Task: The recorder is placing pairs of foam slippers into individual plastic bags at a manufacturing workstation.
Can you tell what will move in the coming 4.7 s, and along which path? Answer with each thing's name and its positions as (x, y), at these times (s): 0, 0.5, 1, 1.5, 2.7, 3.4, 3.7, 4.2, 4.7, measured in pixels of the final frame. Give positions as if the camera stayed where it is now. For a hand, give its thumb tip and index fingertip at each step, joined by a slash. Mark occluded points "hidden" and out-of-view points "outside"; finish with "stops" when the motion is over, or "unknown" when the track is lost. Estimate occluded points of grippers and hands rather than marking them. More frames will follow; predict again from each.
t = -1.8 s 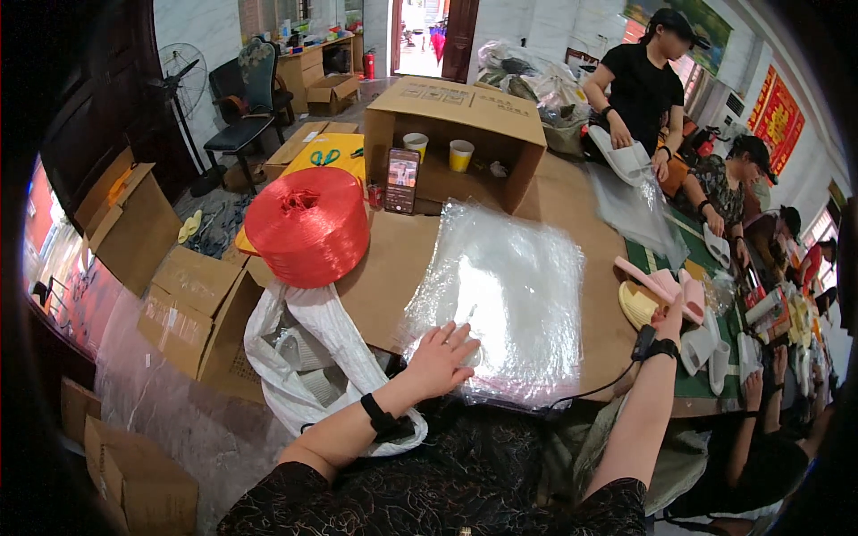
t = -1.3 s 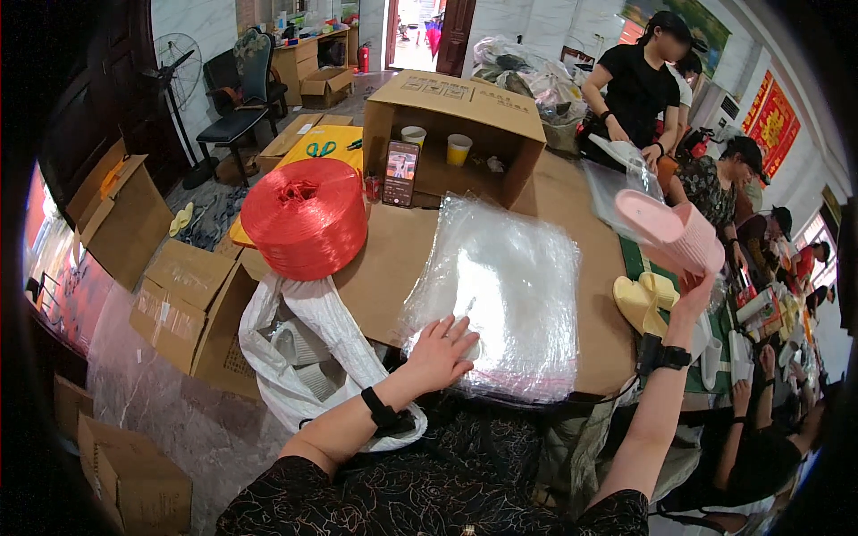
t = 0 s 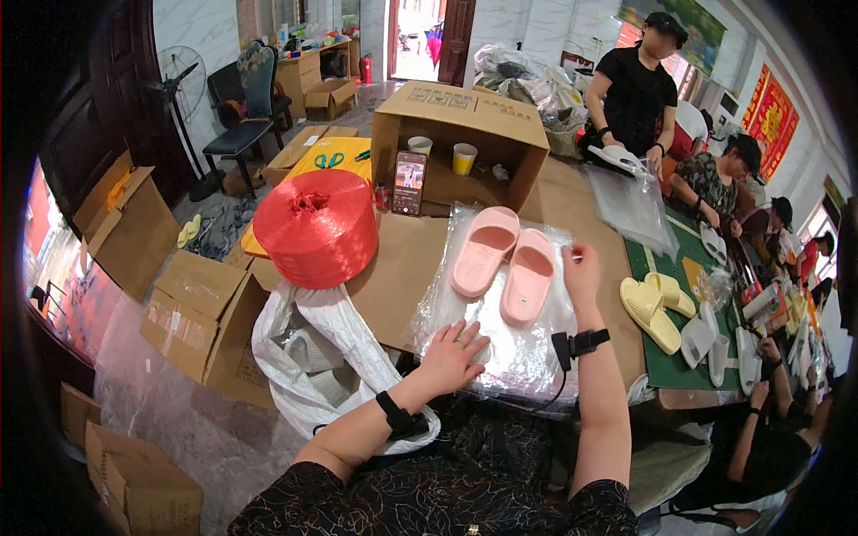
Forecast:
pair of pink foam slippers: (507, 263) (504, 259) (517, 258) (589, 345) (538, 400) (568, 400) (558, 404) (590, 398) (536, 400)
left hand: (481, 368)/(486, 337) (482, 369)/(487, 338) (482, 370)/(487, 337) (492, 369)/(501, 326) (499, 329)/(497, 326) (499, 342)/(497, 333) stops
right hand: (568, 244)/(574, 247) (483, 255)/(514, 252) (525, 251)/(534, 258) (595, 352)/(593, 352) (549, 423)/(555, 409) (573, 417)/(582, 409) (565, 419)/(571, 411) (591, 413)/(601, 411) (554, 421)/(561, 397)

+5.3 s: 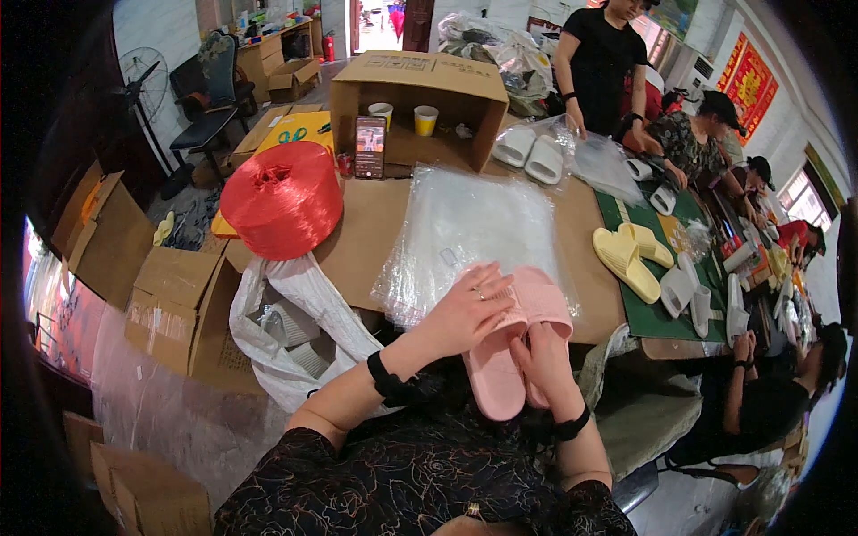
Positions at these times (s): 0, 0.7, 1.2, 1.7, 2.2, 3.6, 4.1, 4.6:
pair of pink foam slippers: (516, 335) (474, 229) (468, 241) (468, 241) (476, 242) (473, 238) (469, 245) (471, 253)
left hand: (501, 314)/(511, 300) (480, 326)/(490, 305) (435, 296)/(407, 289) (409, 290)/(402, 293) (404, 272)/(413, 276) (450, 304)/(455, 269) (421, 288)/(405, 256) (433, 283)/(414, 269)
right hand: (515, 341)/(525, 334) (468, 228)/(485, 230) (515, 352)/(507, 353) (530, 306)/(536, 306) (562, 280)/(556, 280) (477, 302)/(487, 269) (494, 295)/(513, 268) (502, 287)/(532, 266)

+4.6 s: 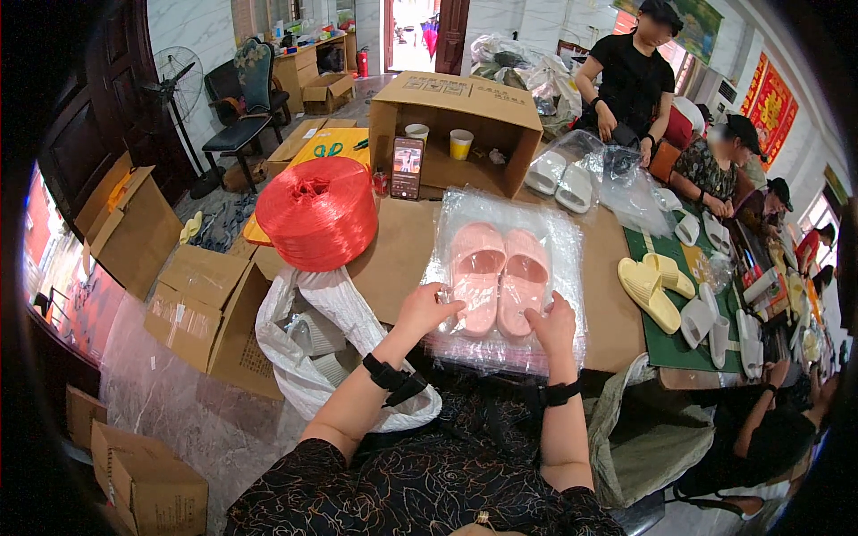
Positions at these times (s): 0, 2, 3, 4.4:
pair of pink foam slippers: (497, 277) (292, 372) hidden hidden
clear plastic bag: (501, 281) (292, 386) hidden hidden
white woven sack: (330, 347) (349, 348) (331, 348) (353, 342)
left hand: (460, 305)/(442, 290) (257, 396)/(267, 388) (366, 375)/(365, 347) (471, 353)/(481, 323)
right hand: (526, 312)/(556, 292) (394, 389)/(396, 373) (384, 380)/(385, 380) (585, 299)/(595, 288)

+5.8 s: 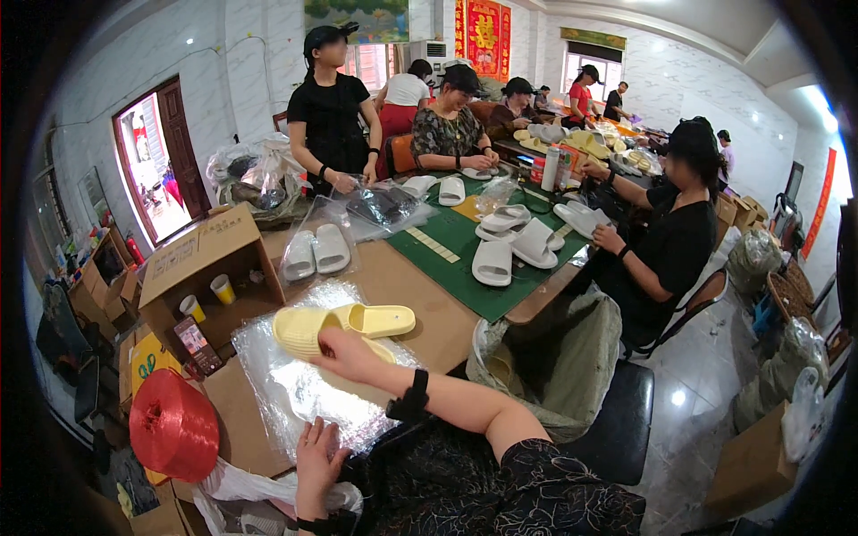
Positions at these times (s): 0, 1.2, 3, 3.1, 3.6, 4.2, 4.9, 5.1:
pair of yellow foam slippers: (338, 331) (358, 340) (458, 357) (445, 370) (399, 421) (323, 363) (316, 369) (316, 369)
left hand: (347, 452)/(333, 428) (346, 453)/(331, 428) (339, 418)/(328, 405) (338, 415)/(330, 411) (337, 385)/(336, 382) (363, 406)/(360, 398) (299, 448)/(300, 426) (309, 460)/(316, 442)
right hand: (315, 359)/(323, 348) (350, 338)/(356, 329) (459, 356)/(455, 350) (451, 366)/(445, 354) (417, 419)/(417, 410) (327, 372)/(339, 366) (404, 402)/(396, 398) (419, 368)/(405, 356)

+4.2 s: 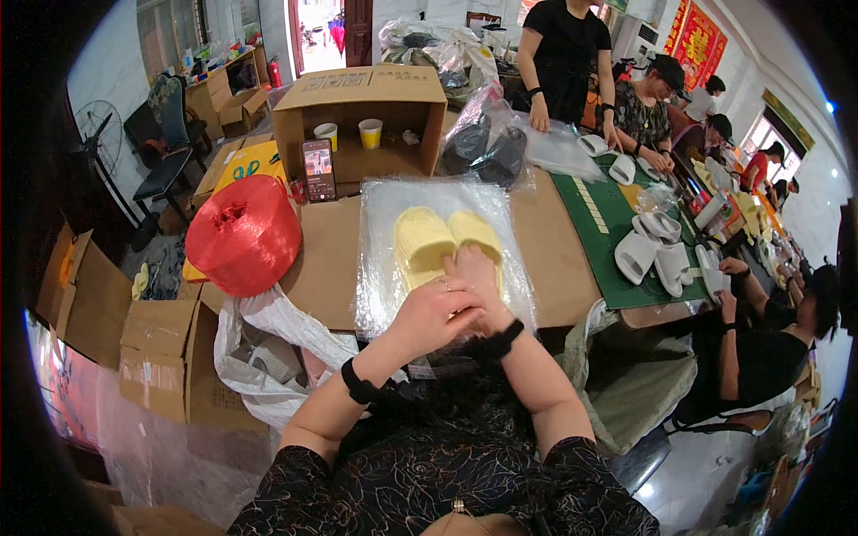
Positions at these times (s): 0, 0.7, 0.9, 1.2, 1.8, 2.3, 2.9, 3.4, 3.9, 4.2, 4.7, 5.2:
pair of yellow foam slippers: (446, 251) (438, 252) (438, 252) (438, 252) (441, 264) (444, 255) (442, 250) (444, 254) (437, 251) (440, 247) (432, 234) (448, 233)
clear plastic bag: (442, 260) (441, 265) (443, 268) (444, 271) (445, 272) (445, 264) (445, 263) (446, 262) (441, 261) (442, 256) (435, 244) (450, 242)
left hand: (478, 315)/(479, 306) (375, 317)/(392, 297) (374, 334)/(396, 320) (378, 345)/(388, 334) (375, 290)/(375, 291) (398, 285)/(394, 257) (422, 312)/(430, 284) (395, 294)/(382, 267) (390, 287)/(374, 268) (392, 283)/(383, 265) (398, 278)/(398, 254) (431, 303)/(432, 281)
right hand: (443, 260)/(456, 261) (512, 333)/(505, 324) (536, 309)/(532, 290) (516, 325)/(507, 315) (522, 288)/(520, 292) (509, 279)/(515, 285) (448, 298)/(463, 263) (452, 288)/(489, 259) (450, 285)/(483, 277) (464, 281)/(482, 274) (473, 277)/(489, 250) (464, 295)/(485, 261)

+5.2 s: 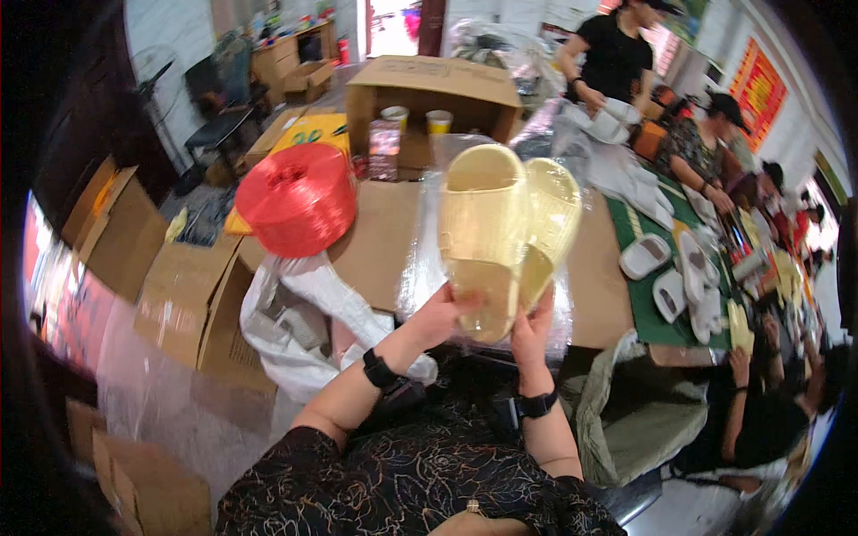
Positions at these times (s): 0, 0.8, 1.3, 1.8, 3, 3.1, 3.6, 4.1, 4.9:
pair of yellow foam slippers: (507, 234) (289, 339) (306, 330) hidden hidden hidden hidden hidden hidden
clear plastic bag: (507, 244) (295, 351) (309, 340) hidden hidden hidden hidden hidden hidden
left hand: (478, 299)/(482, 278) (275, 361)/(287, 355) (316, 349)/(313, 337) (345, 311)/(333, 293) (459, 297)/(465, 271) (458, 303)/(464, 277) (459, 300)/(464, 276) (456, 295)/(461, 270) (461, 303)/(463, 276)
right hand: (511, 297)/(536, 269) (394, 373)/(394, 353) (380, 370)/(374, 354) (376, 369)/(371, 357) unknown

